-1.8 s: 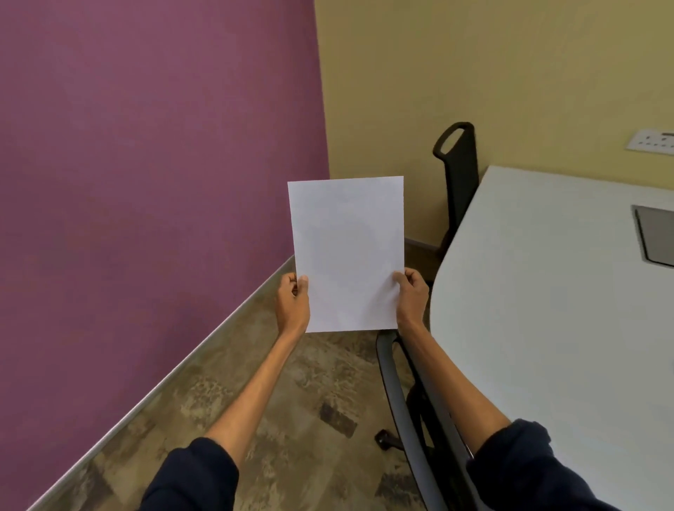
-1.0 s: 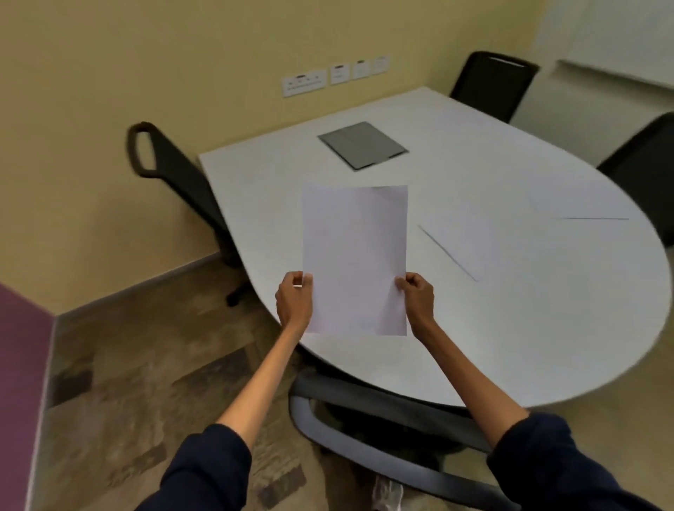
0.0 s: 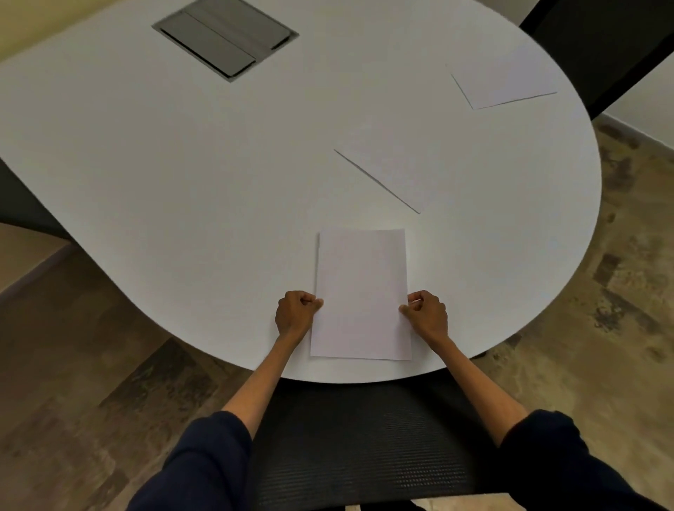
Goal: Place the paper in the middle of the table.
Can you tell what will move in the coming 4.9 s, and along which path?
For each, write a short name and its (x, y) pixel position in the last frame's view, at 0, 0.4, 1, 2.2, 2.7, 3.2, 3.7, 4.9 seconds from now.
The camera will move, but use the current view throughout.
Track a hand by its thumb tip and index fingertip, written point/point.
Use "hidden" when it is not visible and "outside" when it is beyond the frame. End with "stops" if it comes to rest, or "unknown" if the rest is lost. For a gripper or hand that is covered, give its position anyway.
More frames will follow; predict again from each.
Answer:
left hand: (321, 302)/(315, 303) (322, 301)/(311, 303) (336, 319)/(327, 279) (372, 259)/(352, 223) (484, 226)/(453, 173) (668, 266)/(623, 212) (630, 185)/(581, 156) (415, 161)/(397, 164)
right hand: (403, 308)/(410, 303) (401, 306)/(413, 297) (380, 321)/(393, 279) (436, 261)/(457, 235) (611, 238)/(631, 210) outside outside (459, 117)/(450, 107)

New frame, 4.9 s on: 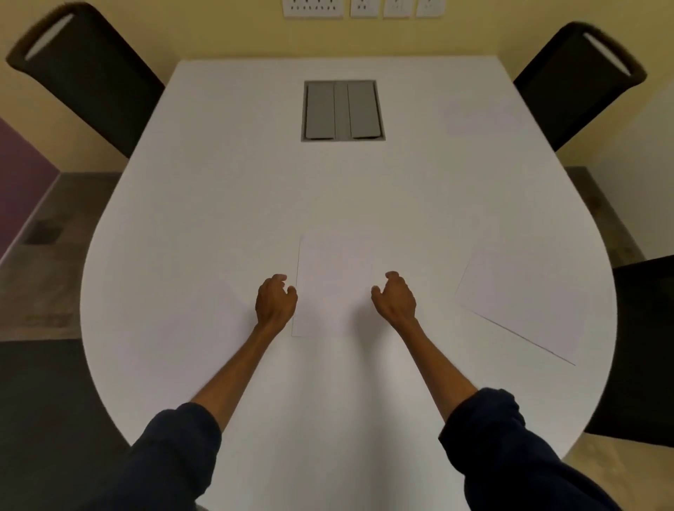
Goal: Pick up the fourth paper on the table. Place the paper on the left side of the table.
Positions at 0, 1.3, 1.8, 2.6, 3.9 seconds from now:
white sheet of paper: (338, 284) (338, 273) (331, 268) (210, 255) outside
left hand: (291, 288)/(284, 279) (314, 284)/(311, 285) (303, 282)/(301, 283) (171, 299)/(144, 330) outside
right hand: (376, 288)/(389, 276) (352, 281)/(377, 280) (363, 279)/(373, 284) (264, 255)/(265, 255) outside

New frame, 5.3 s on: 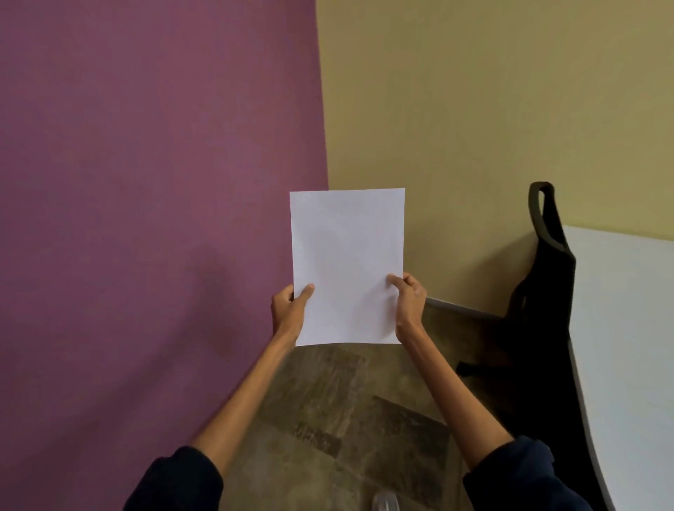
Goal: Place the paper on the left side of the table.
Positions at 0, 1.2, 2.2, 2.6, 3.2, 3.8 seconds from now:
white sheet of paper: (348, 267) (486, 147) outside (658, 270) (633, 290) (632, 290)
left hand: (313, 288)/(309, 293) (461, 151)/(456, 159) (650, 206)/(634, 194) (636, 254)/(628, 240) (620, 272)/(613, 270) (623, 272)/(632, 268)
right hand: (390, 280)/(389, 287) (506, 160)/(503, 163) outside (666, 289)/(663, 294) (638, 304)/(635, 309) (634, 298)/(661, 312)

